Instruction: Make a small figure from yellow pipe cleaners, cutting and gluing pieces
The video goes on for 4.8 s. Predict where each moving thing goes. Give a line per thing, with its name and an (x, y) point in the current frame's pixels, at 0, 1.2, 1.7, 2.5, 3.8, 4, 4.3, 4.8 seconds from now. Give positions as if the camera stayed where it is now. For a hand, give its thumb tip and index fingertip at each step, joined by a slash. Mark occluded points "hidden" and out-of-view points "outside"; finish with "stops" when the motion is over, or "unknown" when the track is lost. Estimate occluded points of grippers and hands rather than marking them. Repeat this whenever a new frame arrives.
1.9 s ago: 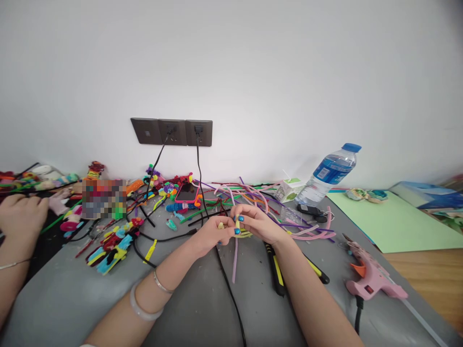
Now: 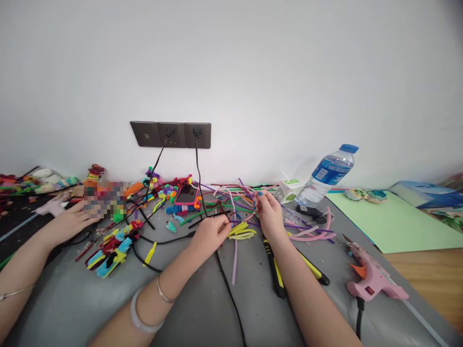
bunch of folded yellow pipe cleaners: hidden (216, 222) (208, 216) hidden (212, 219) (213, 217) (213, 219) (215, 222)
short yellow pipe cleaner piece: (237, 227) (230, 210) (230, 208) (233, 215) (230, 221) (229, 222) (232, 223) (232, 215)
left hand: (232, 225)/(227, 232) (231, 221)/(228, 220) (223, 209)/(224, 209) (227, 211)/(224, 211) (231, 214)/(228, 216) (231, 214)/(224, 212) (231, 214)/(226, 214) (233, 221)/(231, 213)
right hand: (257, 191)/(257, 199) (239, 206)/(237, 206) (237, 209)/(235, 206) (240, 208)/(240, 210) (232, 218)/(232, 213) (232, 219)/(230, 214) (233, 217)/(230, 214) (236, 210)/(235, 211)

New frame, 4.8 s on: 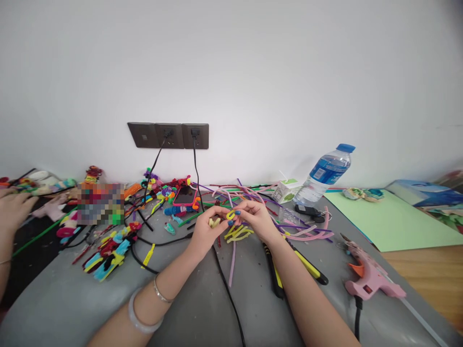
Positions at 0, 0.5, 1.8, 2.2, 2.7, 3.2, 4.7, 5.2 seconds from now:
bunch of folded yellow pipe cleaners: (213, 223) (210, 220) (207, 218) (209, 219) (209, 219) (215, 236) hidden hidden
short yellow pipe cleaner piece: hidden hidden hidden hidden hidden hidden (234, 227) (232, 214)
left hand: (232, 222)/(230, 214) (226, 217)/(227, 215) (220, 214)/(222, 212) (220, 216)/(223, 214) (220, 216)/(223, 214) (223, 209)/(228, 217) (228, 236)/(230, 235) (226, 229)/(226, 228)
right hand: (234, 211)/(234, 212) (234, 211)/(235, 214) (233, 210)/(231, 209) (234, 210)/(234, 209) (234, 210)/(233, 211) (236, 208)/(235, 210) (249, 194)/(243, 202) (241, 199)/(236, 208)

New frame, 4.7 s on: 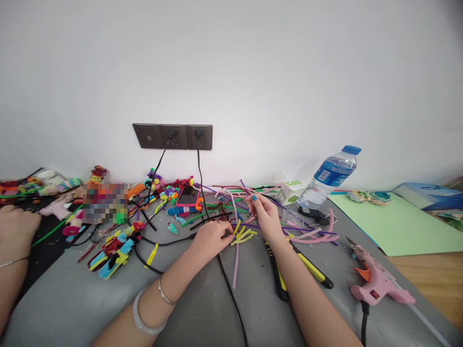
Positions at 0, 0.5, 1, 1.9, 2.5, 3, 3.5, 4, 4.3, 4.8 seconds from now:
short yellow pipe cleaner piece: (237, 227) (235, 215) (235, 218) (229, 211) (233, 210) (236, 221) (238, 229) (238, 231) (239, 230) (235, 216)
left hand: (231, 237)/(233, 236) (229, 229)/(229, 229) (230, 226)/(227, 230) (224, 209)/(224, 209) (227, 212)/(225, 212) (232, 215)/(226, 217) (238, 227)/(230, 229) (242, 234)/(233, 235) (241, 230)/(232, 232) (233, 216)/(231, 218)
right hand: (253, 195)/(246, 203) (245, 200)/(239, 209) (236, 210)/(237, 214) (236, 211)/(234, 214) (240, 210)/(238, 209) (243, 214)/(240, 214) (241, 224)/(239, 221) (239, 230)/(233, 225) (237, 228)/(234, 226) (239, 211)/(237, 211)

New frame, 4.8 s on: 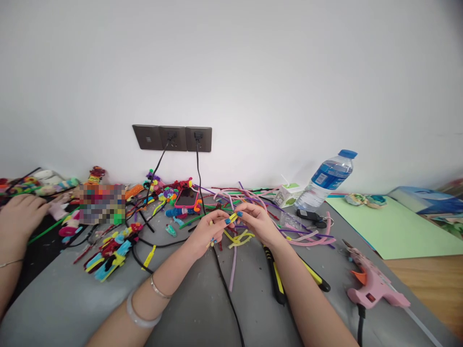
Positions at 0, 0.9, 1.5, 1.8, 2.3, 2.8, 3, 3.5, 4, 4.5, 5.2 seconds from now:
bunch of folded yellow pipe cleaners: (213, 242) (212, 224) (209, 224) (209, 221) (209, 220) (209, 221) (209, 221) (210, 222) (212, 231) (214, 240) (210, 229)
short yellow pipe cleaner piece: (233, 218) (231, 218) (231, 218) (232, 216) (231, 215) (231, 215) (231, 215) (231, 216) (227, 220) (223, 219) hidden
left hand: (232, 218)/(230, 220) (227, 223)/(229, 219) (225, 220)/(230, 221) (224, 218)/(228, 218) (224, 216)/(226, 215) (224, 217)/(227, 215) (224, 217)/(227, 215) (225, 218)/(227, 217) (222, 211)/(227, 220) (229, 215)/(229, 217) (211, 202)/(210, 217)
right hand: (238, 213)/(235, 213) (235, 214)/(236, 216) (236, 215)/(237, 217) (237, 213)/(236, 213) (235, 215)/(233, 214) (235, 214)/(234, 214) (236, 214)/(235, 215) (236, 214)/(236, 217) (235, 218)/(234, 220) (238, 214)/(236, 219) (235, 236)/(234, 237)

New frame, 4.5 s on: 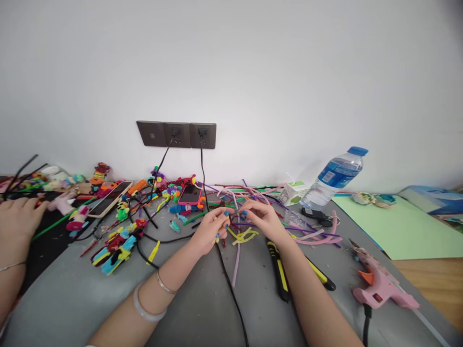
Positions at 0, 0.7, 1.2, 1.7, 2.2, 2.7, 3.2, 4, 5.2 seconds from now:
bunch of folded yellow pipe cleaners: (218, 237) (214, 226) (214, 228) (214, 232) (216, 235) (218, 234) (217, 229) (220, 234) (218, 223)
short yellow pipe cleaner piece: hidden (230, 231) (235, 206) (230, 210) (234, 216) (236, 217) (236, 222) (240, 229) (235, 216)
left hand: (233, 213)/(232, 214) (215, 199)/(213, 214) (223, 204)/(221, 212) (228, 208)/(226, 208) (232, 212)/(233, 210) (232, 212)/(234, 211) (236, 216)/(231, 215) (244, 232)/(234, 228) (232, 221)/(233, 222)
right hand: (242, 211)/(240, 216) (238, 233)/(238, 234) (243, 209)/(241, 209) (237, 213)/(237, 212) (242, 212)/(244, 209) (242, 211)/(241, 211) (242, 213)/(241, 213) (240, 225)/(237, 225) (239, 212)/(240, 214)

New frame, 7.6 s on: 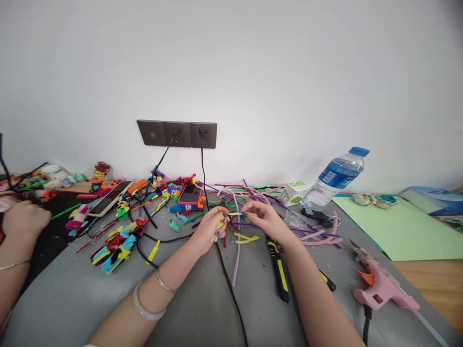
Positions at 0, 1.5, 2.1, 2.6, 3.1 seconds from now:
bunch of folded yellow pipe cleaners: (218, 229) (217, 226) (218, 227) (219, 226) (218, 219)

